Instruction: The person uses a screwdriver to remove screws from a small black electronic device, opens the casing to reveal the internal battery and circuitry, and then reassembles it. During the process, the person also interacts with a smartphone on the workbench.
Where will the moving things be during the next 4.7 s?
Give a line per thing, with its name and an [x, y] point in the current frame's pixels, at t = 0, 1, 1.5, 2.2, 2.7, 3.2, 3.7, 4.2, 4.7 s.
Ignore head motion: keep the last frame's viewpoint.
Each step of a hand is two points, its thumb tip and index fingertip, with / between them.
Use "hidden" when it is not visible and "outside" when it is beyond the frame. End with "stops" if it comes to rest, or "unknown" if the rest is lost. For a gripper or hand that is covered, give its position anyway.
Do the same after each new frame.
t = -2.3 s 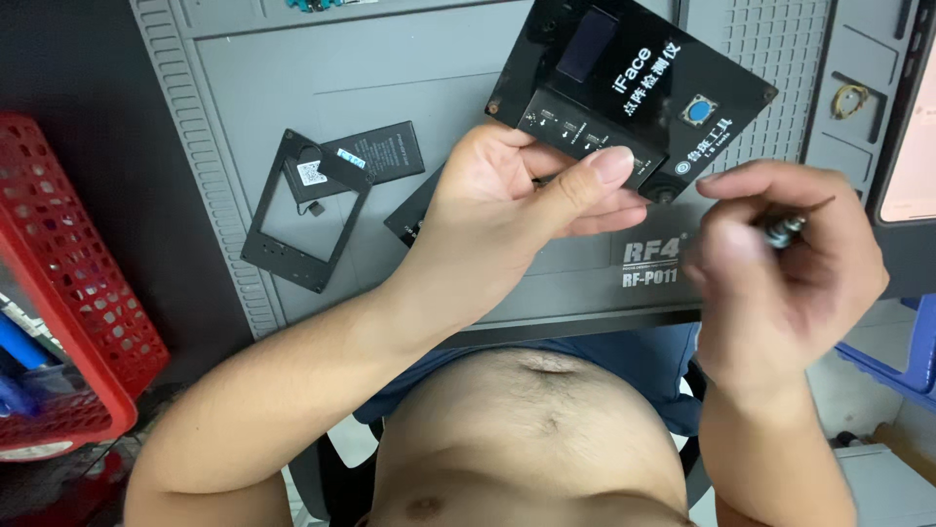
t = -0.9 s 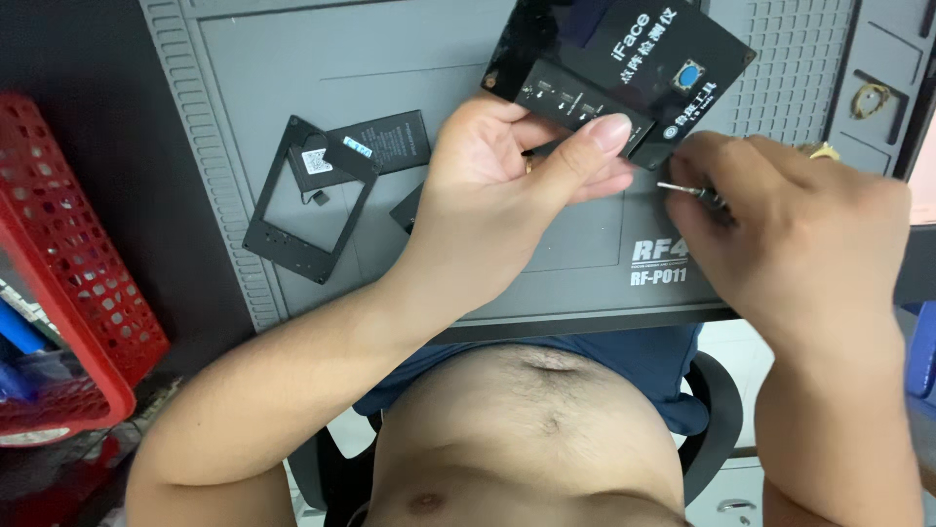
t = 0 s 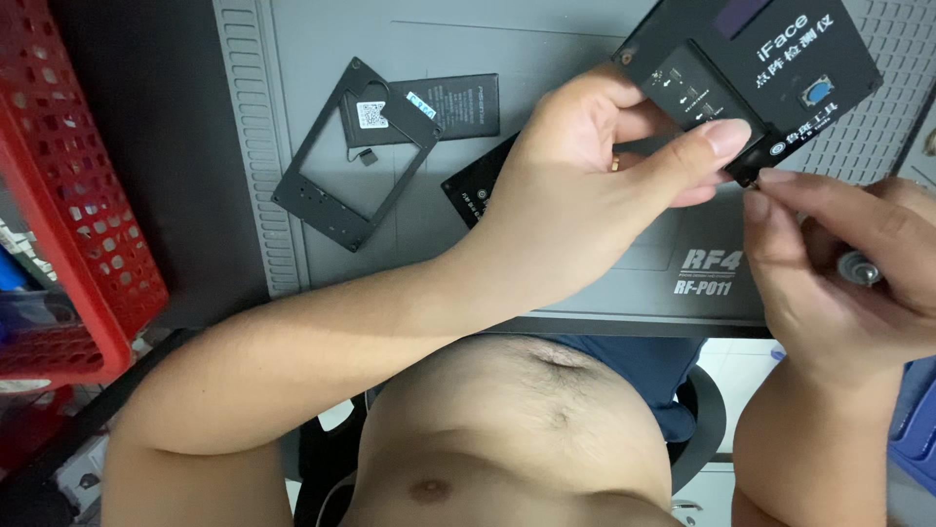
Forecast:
black iFace tester device: [749, 73] [744, 72] [735, 69] [735, 37] [734, 34] [758, 68] [755, 69] [748, 61] [742, 61]
gray precision screwdriver: [856, 269] [832, 275] [921, 259] [755, 309] [686, 284] [836, 278] [771, 282] [753, 274] [767, 274]
tiny metal screw: [755, 183] [745, 185] [713, 206] [672, 233] [711, 213] [756, 190] [738, 185] stops
left hand: [736, 140]/[753, 107] [729, 137]/[750, 103] [724, 130]/[738, 106] [724, 100]/[731, 82] [725, 103]/[720, 96] [745, 139]/[758, 107] [740, 139]/[752, 117] [739, 130]/[755, 107] [733, 125]/[738, 102]
right hand: [759, 179]/[778, 176] [748, 188]/[768, 183] [872, 266]/[894, 150] [723, 251]/[717, 242] [701, 258]/[692, 254] [767, 192]/[776, 192] [765, 190]/[759, 194] [747, 200]/[759, 178] [747, 203]/[767, 171]

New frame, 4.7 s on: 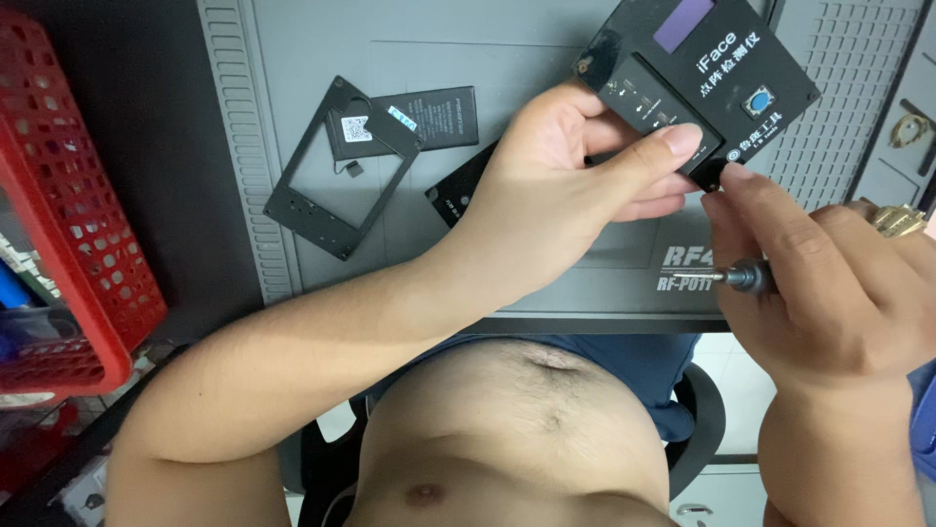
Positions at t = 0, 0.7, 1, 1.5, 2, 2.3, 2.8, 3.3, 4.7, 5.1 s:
black iFace tester device: [696, 78] [692, 67] [688, 40] [696, 45] [702, 44] [701, 47] [703, 47] [705, 47] [715, 64] [729, 64]
gray precision screwdriver: [739, 275] [876, 260] [867, 216] [864, 151] [848, 165] [831, 177] [817, 186] [836, 200] [842, 272] [840, 269]
tiny metal screw: [712, 187] [711, 166] [711, 157] [711, 157] [711, 170] [704, 172] stops
left hand: [690, 137]/[698, 114] [686, 130]/[694, 114] [680, 102]/[686, 94] [695, 108]/[685, 99] [708, 103]/[690, 99] [708, 102]/[685, 102] [707, 106]/[695, 102] [706, 107]/[700, 99] [721, 125]/[690, 149] [732, 127]/[706, 151]
right hand: [715, 208]/[734, 177] [885, 278]/[875, 195] [847, 228]/[867, 177] [876, 156]/[865, 137] [858, 172]/[842, 149] [838, 183]/[823, 163] [816, 195]/[805, 171] [836, 210]/[819, 180] [912, 292]/[830, 218] [900, 286]/[839, 211]

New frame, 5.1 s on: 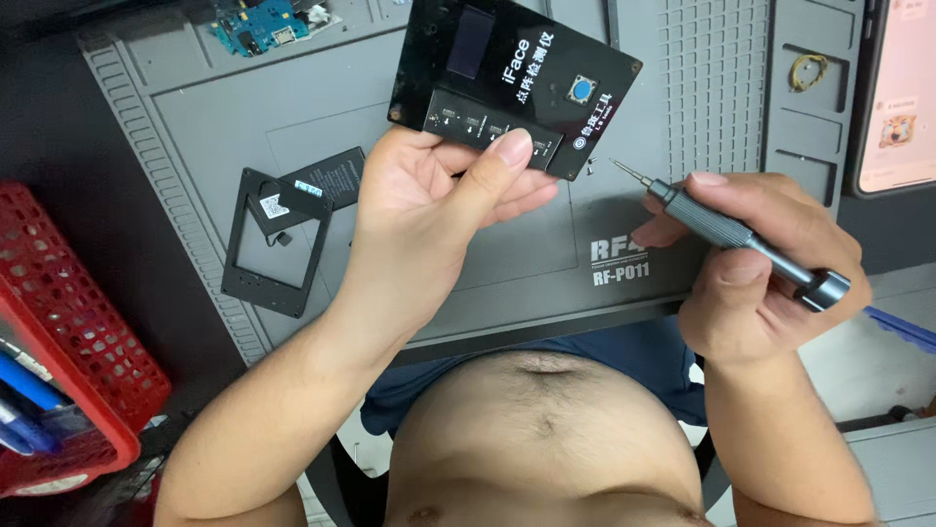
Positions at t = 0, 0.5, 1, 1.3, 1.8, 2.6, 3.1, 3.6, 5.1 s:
black iFace tester device: [513, 86] [506, 81] [486, 86] [478, 86] [447, 78] [457, 81] stops
gray precision screwdriver: [728, 234] [716, 205] [722, 167] stops
left hand: [527, 142]/[536, 161] [523, 140]/[526, 168] [507, 148]/[505, 137] [498, 145]/[502, 124] [470, 139]/[477, 111] [475, 142]/[483, 119] [475, 143]/[486, 117] [477, 142]/[491, 111] [480, 146]/[487, 120]
right hand: [738, 250]/[698, 182] [704, 204]/[705, 145] [911, 196]/[892, 162] outside outside outside outside/[929, 129] outside outside

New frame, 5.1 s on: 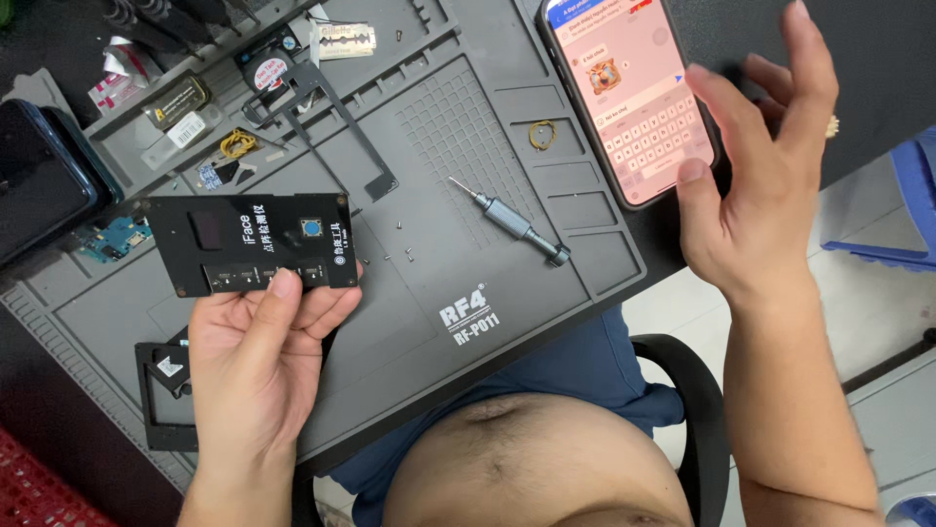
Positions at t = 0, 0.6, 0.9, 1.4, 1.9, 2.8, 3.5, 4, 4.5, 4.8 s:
right hand: [697, 155]/[690, 80] [708, 178]/[666, 152] [723, 183]/[673, 160] [686, 185]/[644, 152] [669, 199]/[630, 156] [703, 188]/[669, 147] [729, 172]/[686, 128] [688, 199]/[644, 155] [711, 188]/[675, 138] [690, 201]/[648, 150]

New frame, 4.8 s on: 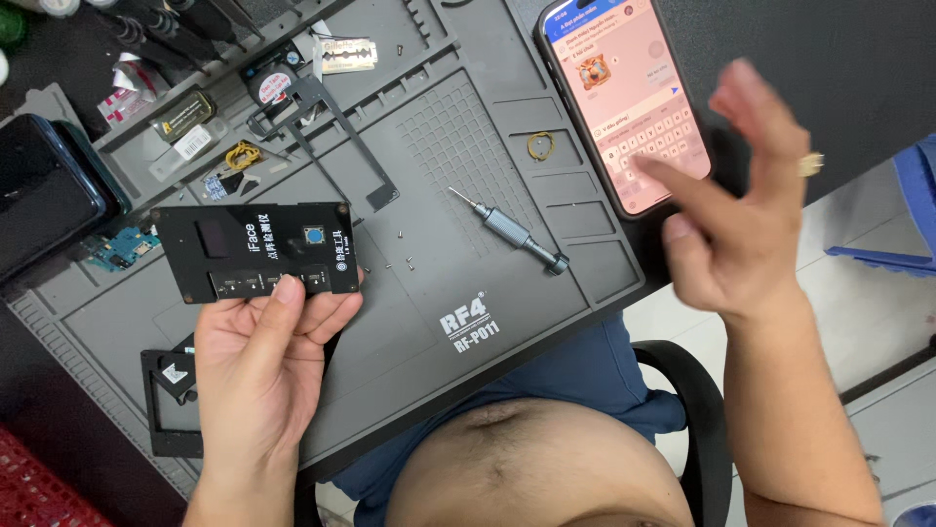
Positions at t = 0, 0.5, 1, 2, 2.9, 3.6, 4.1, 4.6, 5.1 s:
right hand: [685, 209]/[643, 159] [716, 174]/[690, 99] [748, 165]/[707, 126] [699, 204]/[663, 151] [707, 162]/[689, 83] [713, 192]/[669, 166] [693, 196]/[662, 145] [709, 189]/[678, 126] [706, 210]/[667, 168]

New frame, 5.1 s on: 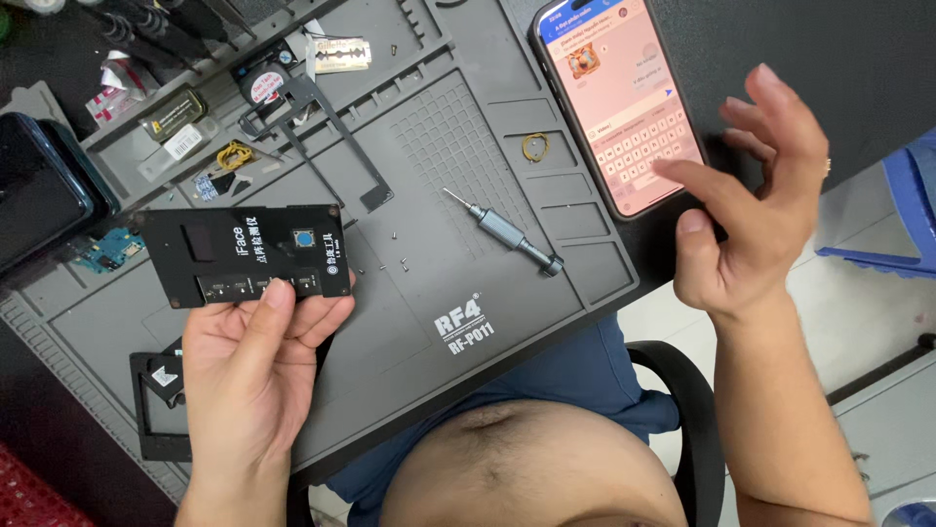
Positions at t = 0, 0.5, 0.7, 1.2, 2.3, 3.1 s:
right hand: [699, 212]/[661, 170] [701, 220]/[660, 161] [674, 229]/[633, 167] [686, 231]/[644, 170] [712, 185]/[682, 108] [732, 198]/[689, 148]

